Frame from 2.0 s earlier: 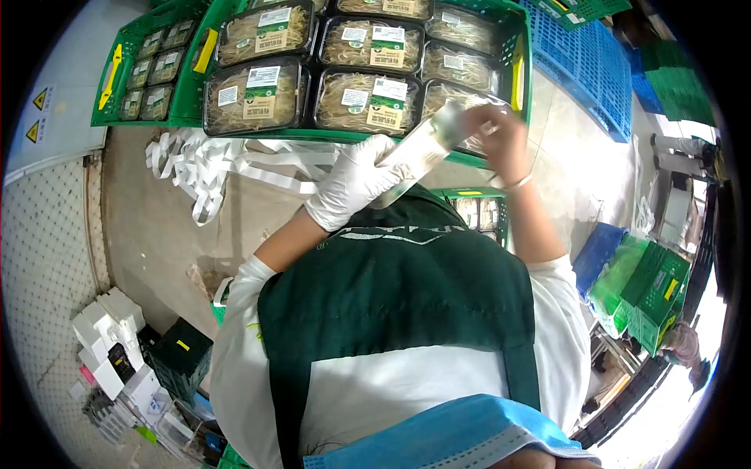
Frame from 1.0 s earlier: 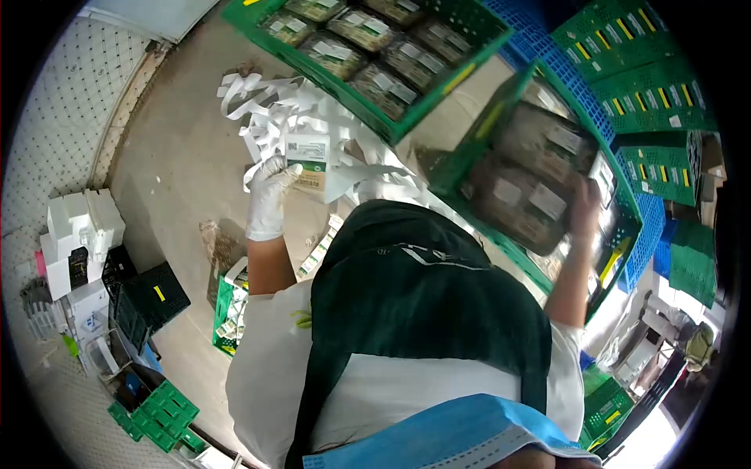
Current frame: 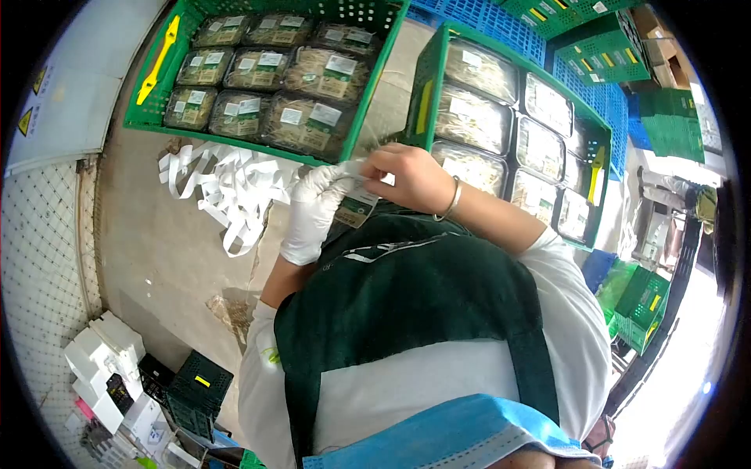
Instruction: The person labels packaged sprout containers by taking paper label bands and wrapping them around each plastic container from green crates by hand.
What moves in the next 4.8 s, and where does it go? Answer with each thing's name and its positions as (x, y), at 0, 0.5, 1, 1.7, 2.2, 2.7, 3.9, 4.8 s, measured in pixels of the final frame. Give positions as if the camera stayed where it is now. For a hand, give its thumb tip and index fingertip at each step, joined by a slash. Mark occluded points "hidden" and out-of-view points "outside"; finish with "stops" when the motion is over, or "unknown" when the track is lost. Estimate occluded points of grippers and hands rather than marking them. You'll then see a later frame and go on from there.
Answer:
strip of green and white labels: (356, 199) (453, 198) (490, 206) (463, 217) (443, 231) (428, 218) (480, 163) (542, 180)
pair of sprout containers: (535, 170) (535, 170) (535, 170) (535, 170) (535, 170) (535, 170) (515, 168) (581, 172)
pair of sprout containers: (469, 143) (469, 143) (469, 143) (469, 143) (469, 143) (469, 143) (478, 152) (524, 105)
left hand: (353, 180)/(356, 175) (444, 202)/(446, 198) (492, 199)/(491, 192) (451, 232)/(451, 214) (442, 240)/(439, 229) (420, 190)/(426, 187) (474, 146)/(448, 126) (534, 145)/(521, 151)
right hand: (370, 185)/(370, 174) (497, 70)/(500, 57) (500, 206)/(495, 194) (487, 213)/(482, 187) (513, 163)/(519, 150) (488, 197)/(500, 168) (555, 163)/(559, 167) (627, 187)/(626, 180)

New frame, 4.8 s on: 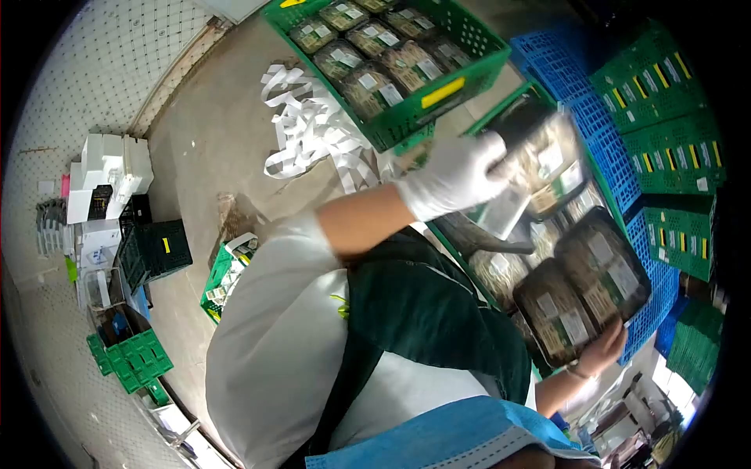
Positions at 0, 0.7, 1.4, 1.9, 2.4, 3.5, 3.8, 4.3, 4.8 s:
strip of green and white labels: (505, 209) outside (284, 25) (521, 167) (497, 155) (267, 52) outside outside (252, 53)
pair of sprout containers: (581, 287) (384, 48) (393, 80) stops
pair of sprout containers: (542, 158) (324, 21) (354, 43) stops
black sprout container: (540, 141) (540, 141) (540, 141) (540, 141) (534, 152) (295, 11) outside stops
black sprout container: (588, 212) (588, 212) (588, 212) (588, 212) (588, 212) (576, 206) (573, 155) (424, 39) (434, 33)
black sprout container: (550, 335) (550, 335) (550, 335) (546, 322) (595, 279) (552, 268) (543, 259) hidden hidden
left hand: (511, 168)/(494, 165) outside (305, 12)/(310, 22) (528, 154)/(528, 166) (516, 138)/(517, 146) (262, 30)/(280, 33) outside outside (260, 35)/(268, 40)
right hand: (617, 323)/(620, 319) (400, 20)/(403, 33) (515, 178)/(521, 173) (577, 282)/(573, 293) (621, 281)/(622, 290) (588, 245)/(588, 247) (600, 186)/(605, 199) (441, 14)/(458, 30) (453, 16)/(470, 11)

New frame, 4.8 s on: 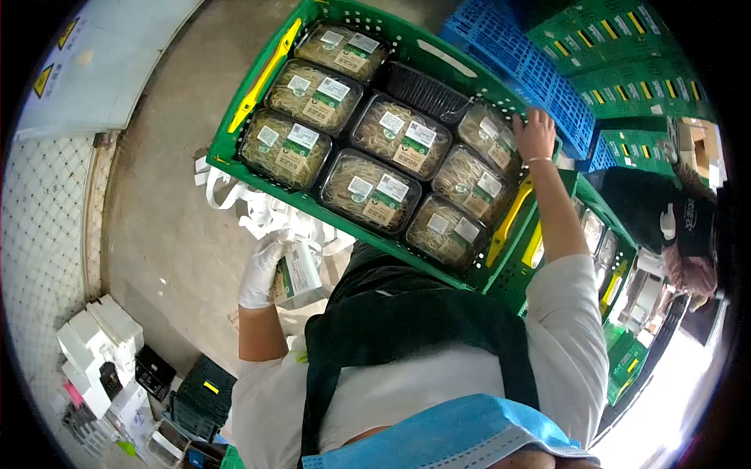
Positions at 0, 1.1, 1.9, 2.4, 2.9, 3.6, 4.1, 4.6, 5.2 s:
strip of green and white labels: (298, 273) (540, 334) (560, 334) (558, 359) (530, 366) (559, 337) (547, 329) (569, 312) (571, 318)
left hand: (284, 237)/(290, 230) (545, 324)/(544, 312) (480, 258)/(466, 253) (553, 357)/(550, 358) (525, 372)/(522, 376) (562, 334)/(559, 330) (545, 334)/(544, 328) (567, 322)/(563, 319) (565, 325)/(564, 319)
right hand: (514, 116)/(530, 107) (544, 337)/(546, 330) (564, 336)/(567, 329) (565, 362)/(565, 355) (537, 295)/(542, 281) (564, 335)/(564, 328) (564, 261)/(575, 247) (590, 279)/(595, 272) (583, 312)/(583, 299)

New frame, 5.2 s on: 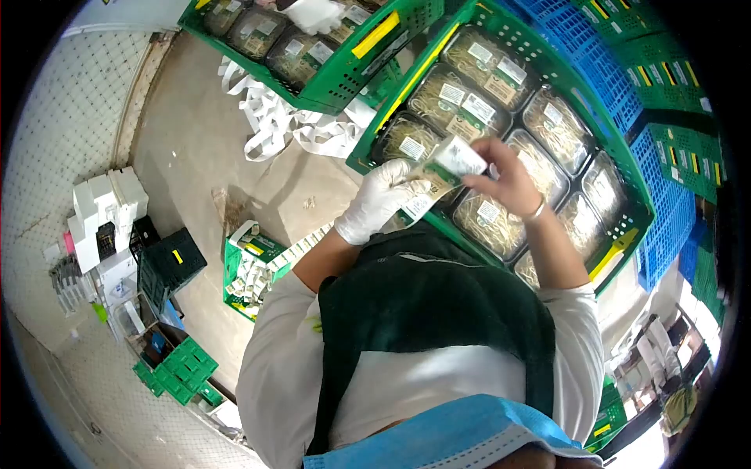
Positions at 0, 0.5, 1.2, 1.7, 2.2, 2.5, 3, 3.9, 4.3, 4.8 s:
strip of green and white labels: (440, 176) (490, 214) (500, 247) (471, 240) (488, 265) (441, 253) (508, 289) (526, 301) (527, 298) (528, 286)
left hand: (424, 185)/(427, 176) (483, 218)/(483, 213) (504, 237)/(501, 234) (460, 245)/(464, 232) (482, 271)/(475, 264) (429, 256)/(436, 247) (520, 287)/(525, 275) (521, 307)/(530, 294) (528, 300)/(528, 292) (523, 287)/(529, 276)
right hand: (469, 175)/(472, 149) (587, 147)/(597, 145) (518, 240)/(525, 227) (542, 195)/(568, 178) (524, 256)/(530, 249) (510, 232)/(518, 220) (520, 296)/(530, 281) (542, 310)/(552, 291) (613, 271)/(620, 264) (554, 292)/(561, 268)

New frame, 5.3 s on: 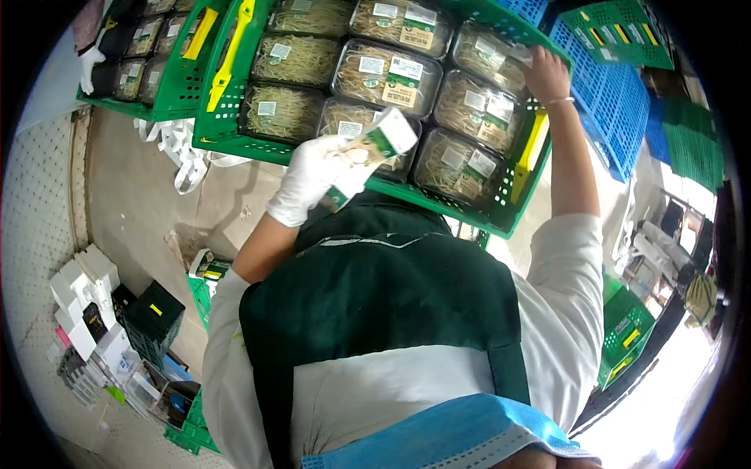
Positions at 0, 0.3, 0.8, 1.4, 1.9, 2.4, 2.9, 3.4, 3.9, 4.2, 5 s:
strip of green and white labels: (373, 152) (320, 154) (254, 177) (195, 195) (189, 197) (196, 180) (200, 183) (210, 183) (210, 162) (212, 153) (224, 117)
left hand: (360, 156)/(363, 151) (308, 162)/(311, 148) (249, 184)/(251, 180) (187, 201)/(190, 195) (180, 199)/(181, 194) (189, 183)/(193, 169) (196, 179)/(200, 168) (207, 165)/(211, 156) (204, 155)/(194, 122) (210, 158)/(212, 158) (219, 130)/(221, 133)
right hand: (527, 61)/(532, 49) (496, 65)/(519, 44) (262, 134)/(263, 116) (207, 144)/(216, 124) (277, 111)/(279, 95) (201, 168)/(206, 153) (294, 116)/(294, 100) (214, 165)/(220, 157) (217, 158)/(220, 145) (291, 53)/(301, 38) (282, 25)/(288, 16)

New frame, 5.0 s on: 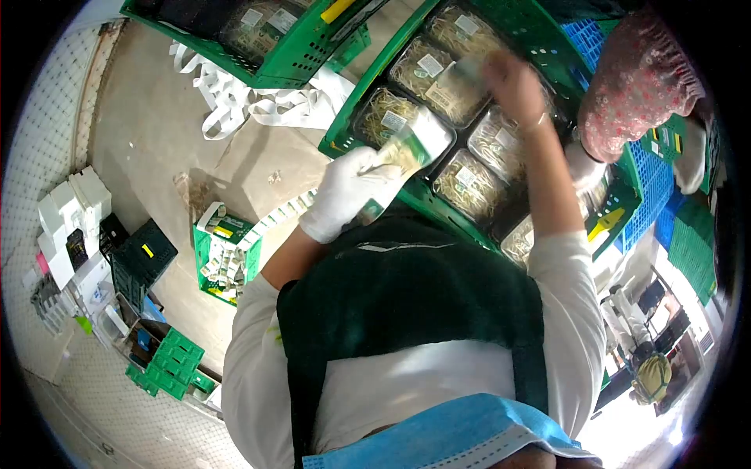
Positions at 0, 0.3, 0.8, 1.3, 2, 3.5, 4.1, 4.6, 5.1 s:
strip of green and white labels: (405, 158) (373, 174) (379, 190) (432, 226) (487, 277) (458, 232) (485, 237) (488, 213) (524, 239)
left hand: (397, 173)/(393, 174) (358, 195)/(362, 181) (373, 193)/(377, 180) (425, 220)/(430, 211) (500, 265)/(502, 256) (439, 237)/(444, 228) (483, 237)/(476, 234) (471, 218)/(475, 206) (512, 243)/(503, 241)
right hand: (481, 68)/(487, 59) (483, 48)/(501, 32) (472, 93)/(472, 81) (670, 278)/(677, 248) (561, 287)/(574, 251) (518, 158)/(531, 146) (529, 224)/(531, 220) (548, 152)/(560, 137) (601, 197)/(605, 194)

